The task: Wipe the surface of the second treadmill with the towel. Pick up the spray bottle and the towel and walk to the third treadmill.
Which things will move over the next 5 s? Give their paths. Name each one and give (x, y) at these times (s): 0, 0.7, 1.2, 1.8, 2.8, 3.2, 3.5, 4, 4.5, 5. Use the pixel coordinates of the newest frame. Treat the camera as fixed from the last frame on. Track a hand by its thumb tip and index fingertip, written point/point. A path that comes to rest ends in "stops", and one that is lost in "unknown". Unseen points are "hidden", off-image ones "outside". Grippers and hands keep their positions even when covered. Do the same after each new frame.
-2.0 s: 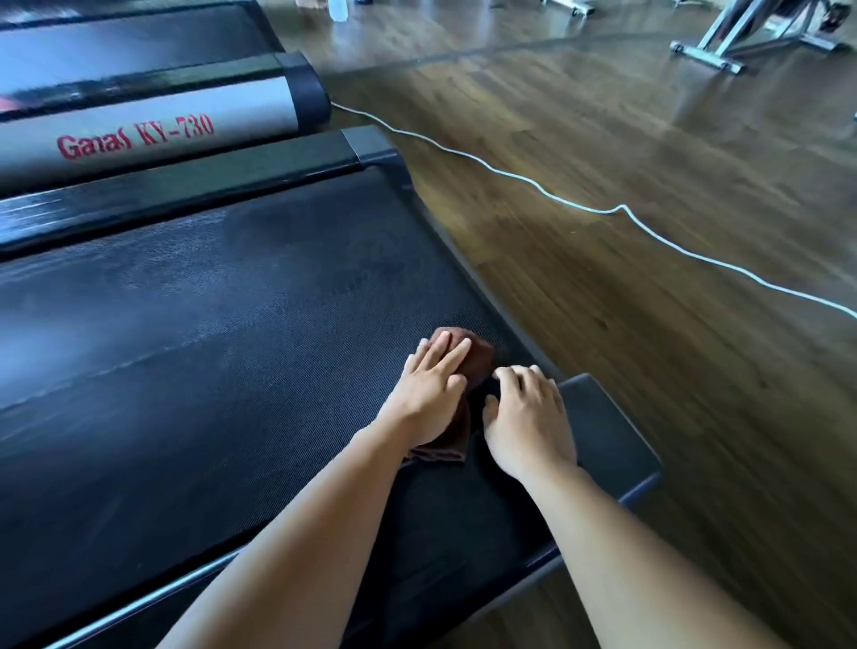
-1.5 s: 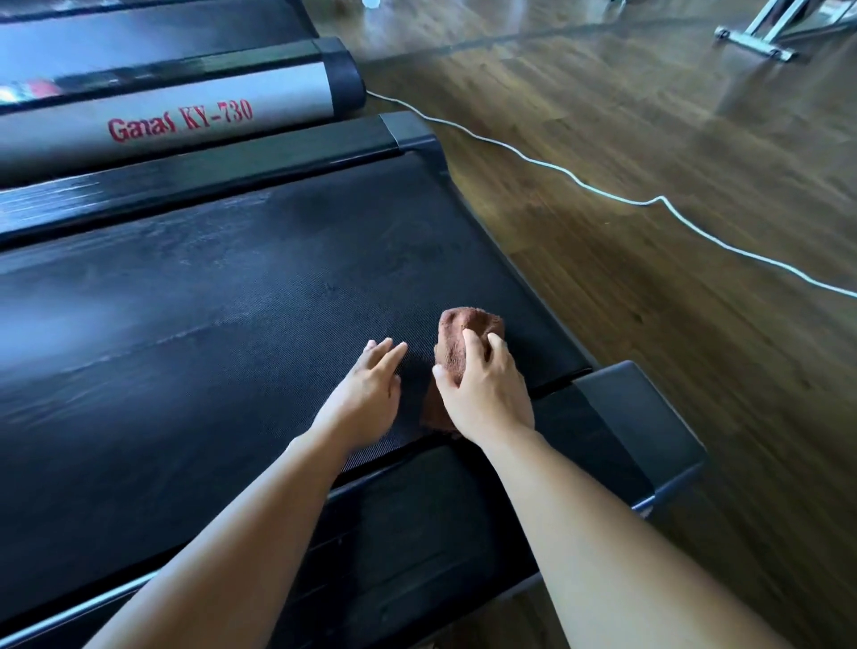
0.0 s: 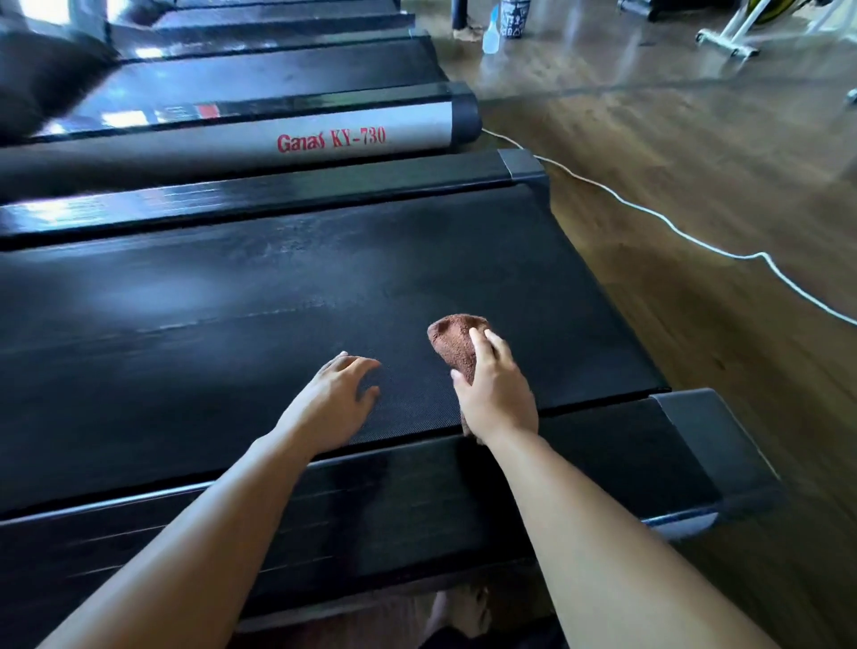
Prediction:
brown towel: (463, 359) (269, 384) outside outside outside outside outside outside (348, 220) outside
clear spray bottle with white and red trigger: hidden outside outside outside outside outside outside outside (263, 334) (373, 176)
left hand: (374, 388)/(376, 364) (179, 462)/(184, 425) outside outside outside outside outside outside (237, 239)/(237, 231) outside
right hand: (455, 369)/(477, 326) (259, 403)/(278, 333) outside outside outside outside outside outside (338, 228)/(369, 179) outside

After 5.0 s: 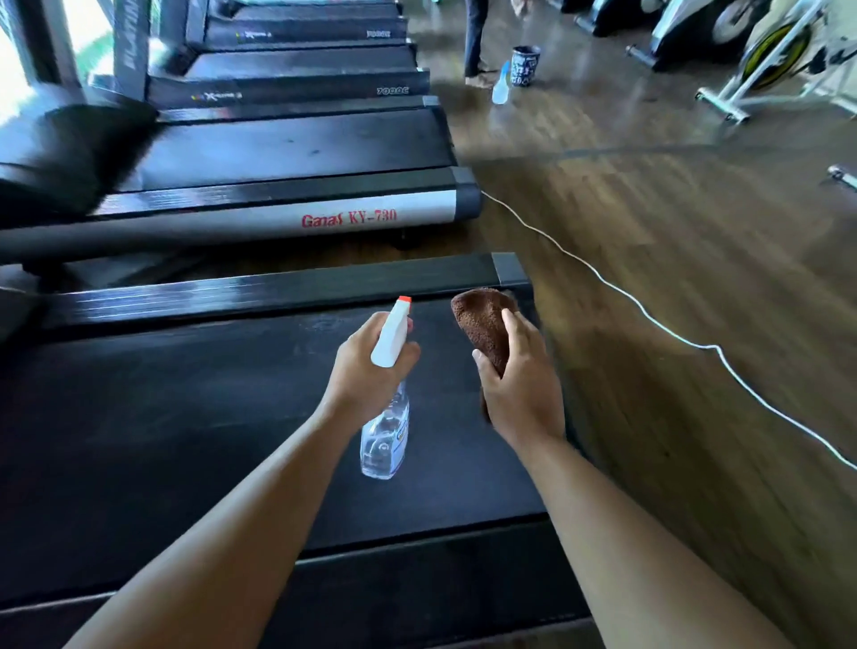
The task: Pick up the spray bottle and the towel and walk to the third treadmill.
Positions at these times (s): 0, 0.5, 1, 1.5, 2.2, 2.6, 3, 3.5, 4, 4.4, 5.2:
brown towel: (487, 337) (791, 240) outside outside outside outside outside outside outside outside outside
clear spray bottle with white and red trigger: (387, 404) (579, 336) outside outside outside outside (839, 77) (762, 32) (692, 11) (593, 2) outside
left hand: (410, 346)/(412, 331) (677, 226)/(669, 205) outside outside outside outside outside outside outside outside outside
right hand: (479, 347)/(509, 304) (788, 251)/(829, 186) outside outside outside outside outside outside outside outside outside

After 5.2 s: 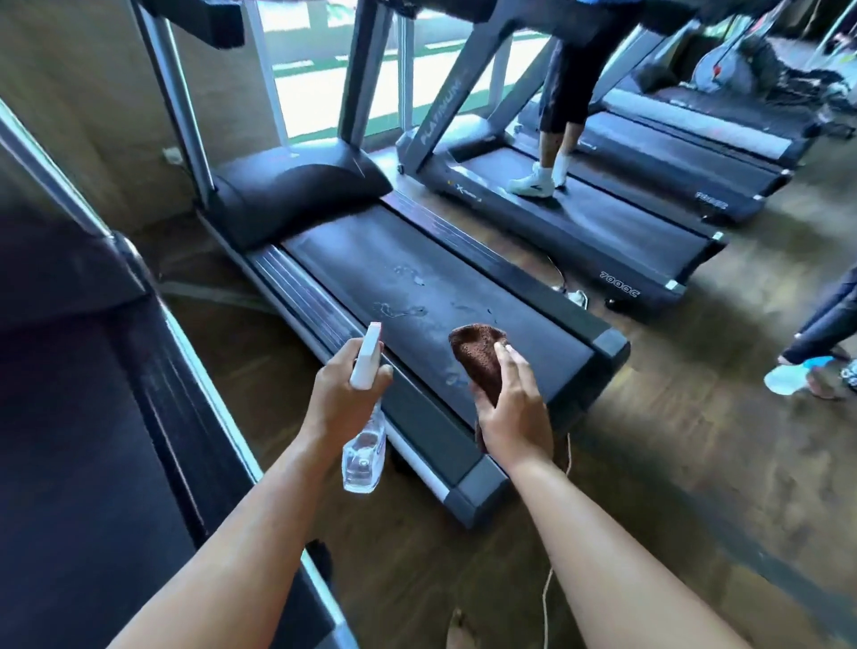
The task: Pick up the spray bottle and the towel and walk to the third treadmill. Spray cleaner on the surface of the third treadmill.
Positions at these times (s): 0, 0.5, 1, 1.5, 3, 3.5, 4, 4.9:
brown towel: (481, 369) (452, 299) (400, 240) (404, 216) (386, 211) (387, 243) (386, 288) (363, 295)
clear spray bottle with white and red trigger: (364, 423) (376, 332) (324, 259) (323, 213) (322, 191) (327, 222) (340, 266) (316, 280)
left hand: (384, 368)/(381, 360) (382, 287)/(379, 284) (337, 225)/(333, 220) (345, 189)/(347, 186) (345, 181)/(351, 174) (347, 212)/(354, 210) (358, 258)/(362, 255) (334, 269)/(335, 266)
right hand: (471, 383)/(500, 344) (448, 311)/(462, 279) (395, 247)/(412, 224) (397, 222)/(417, 206) (378, 213)/(403, 207) (381, 245)/(403, 240) (381, 288)/(399, 286) (358, 297)/(375, 292)

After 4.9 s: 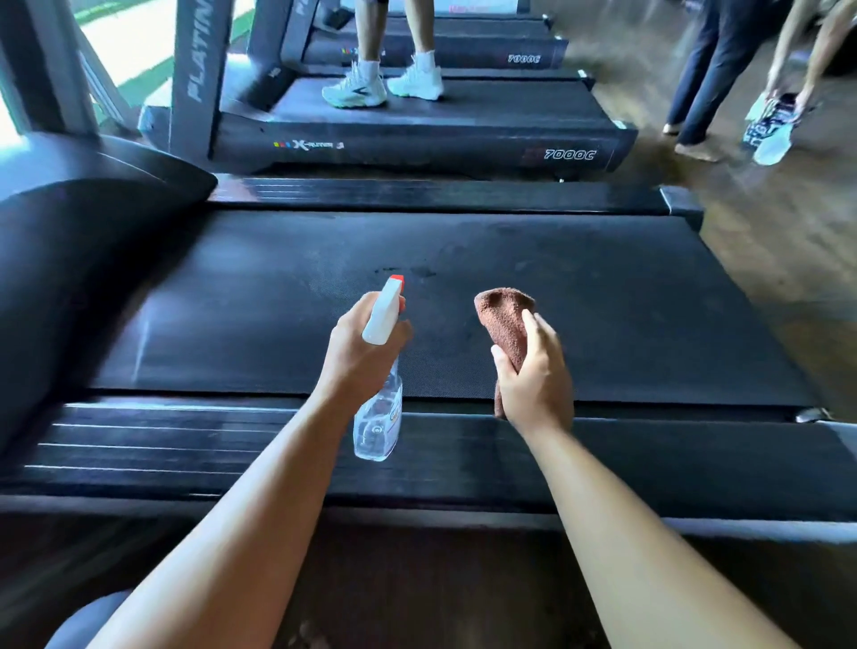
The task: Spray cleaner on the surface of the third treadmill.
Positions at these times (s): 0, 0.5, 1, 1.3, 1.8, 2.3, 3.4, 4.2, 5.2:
brown towel: (505, 336) (513, 381) (477, 383) (433, 362) (380, 358) (389, 366) (393, 367) (466, 394) (533, 409)
clear spray bottle with white and red trigger: (380, 387) (358, 454) (350, 450) (323, 418) (277, 401) (246, 393) (210, 454) (316, 405) (426, 378)
left hand: (407, 326)/(407, 316) (390, 375)/(391, 355) (372, 374)/(370, 366) (341, 350)/(340, 345) (287, 335)/(286, 336) (246, 327)/(247, 327) (210, 365)/(213, 373) (335, 332)/(338, 327) (454, 316)/(457, 316)
right hand: (500, 347)/(530, 309) (504, 396)/(542, 352) (470, 397)/(498, 356) (427, 373)/(451, 336) (368, 372)/(378, 338) (371, 378)/(385, 350) (385, 383)/(389, 353) (463, 407)/(467, 376) (527, 427)/(536, 396)

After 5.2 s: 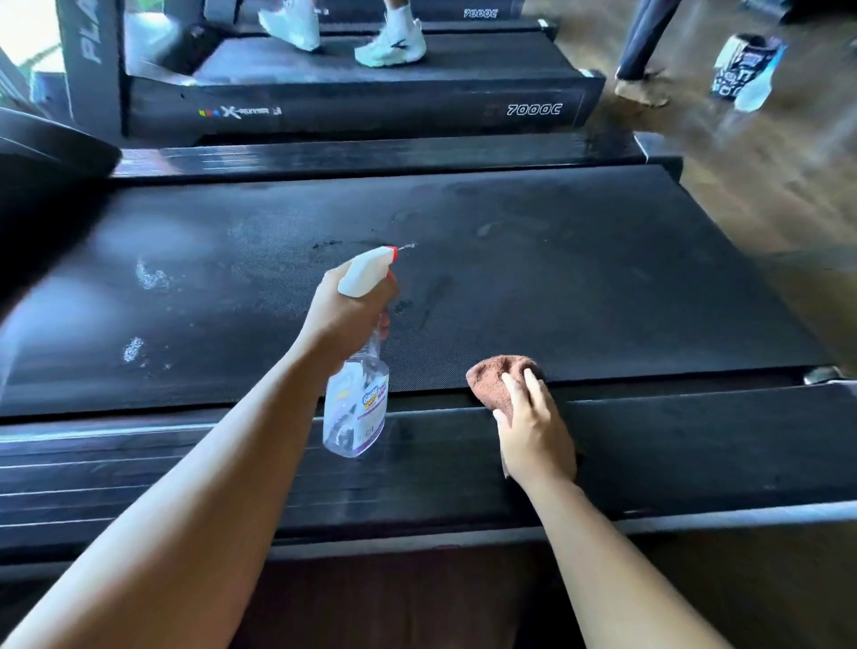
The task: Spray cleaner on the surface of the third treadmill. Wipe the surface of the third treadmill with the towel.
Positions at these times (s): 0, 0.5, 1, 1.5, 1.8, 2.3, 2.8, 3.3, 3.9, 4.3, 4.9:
brown towel: (505, 396) (513, 399) (528, 403) (529, 403) (530, 402) (404, 395) (267, 399) (235, 425) (241, 443) (251, 450) (262, 423)
clear spray bottle with white and red trigger: (359, 372) (369, 414) (455, 348) (456, 391) (406, 399) (230, 412) (40, 434) outside outside stops
left hand: (391, 287)/(394, 286) (443, 350)/(441, 347) (510, 273)/(502, 279) (530, 329)/(524, 331) (461, 325)/(464, 314) (236, 339)/(236, 322) (4, 364)/outside outside outside (138, 429)/(50, 416) (310, 407)/(288, 378)
right hand: (498, 418)/(507, 380) (503, 426)/(514, 385) (517, 425)/(530, 387) (520, 428)/(533, 388) (519, 430)/(533, 392) (397, 426)/(408, 383) (265, 426)/(272, 380) (227, 447)/(238, 402) (252, 445)/(277, 402) (309, 443)/(329, 407) (361, 412)/(373, 387)

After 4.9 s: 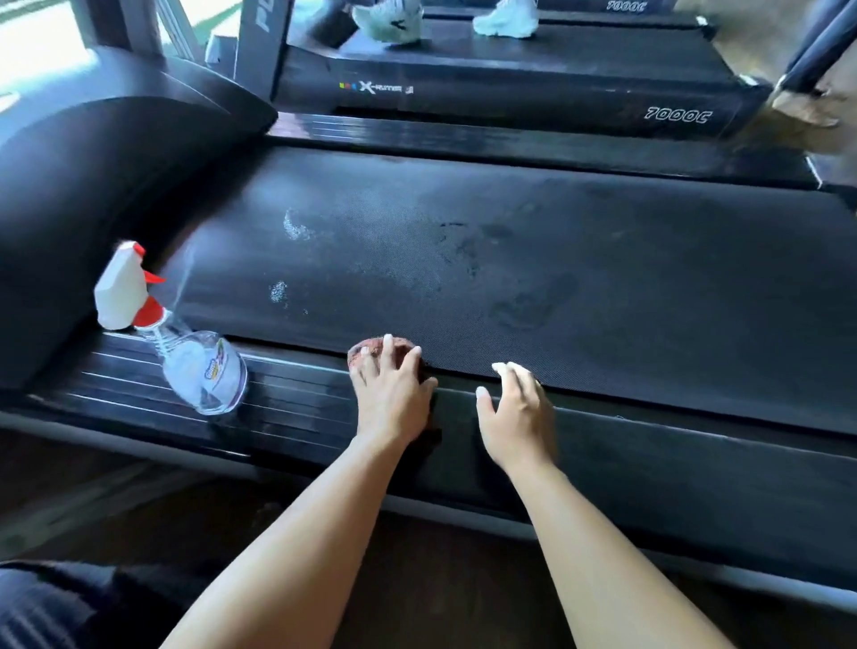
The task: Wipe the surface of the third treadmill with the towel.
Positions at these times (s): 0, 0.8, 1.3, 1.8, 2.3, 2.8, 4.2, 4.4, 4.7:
brown towel: (388, 380) (292, 300) (287, 271) (332, 310) (347, 259) (269, 291) (304, 307) (295, 271) (369, 289)
left hand: (433, 376)/(416, 344) (302, 311)/(300, 272) (304, 268)/(288, 247) (351, 307)/(347, 285) (369, 258)/(359, 242) (291, 290)/(267, 269) (320, 299)/(308, 284) (315, 268)/(293, 252) (389, 291)/(383, 265)
right hand: (483, 391)/(496, 370) (425, 316)/(435, 296) (430, 311)/(443, 289) stops

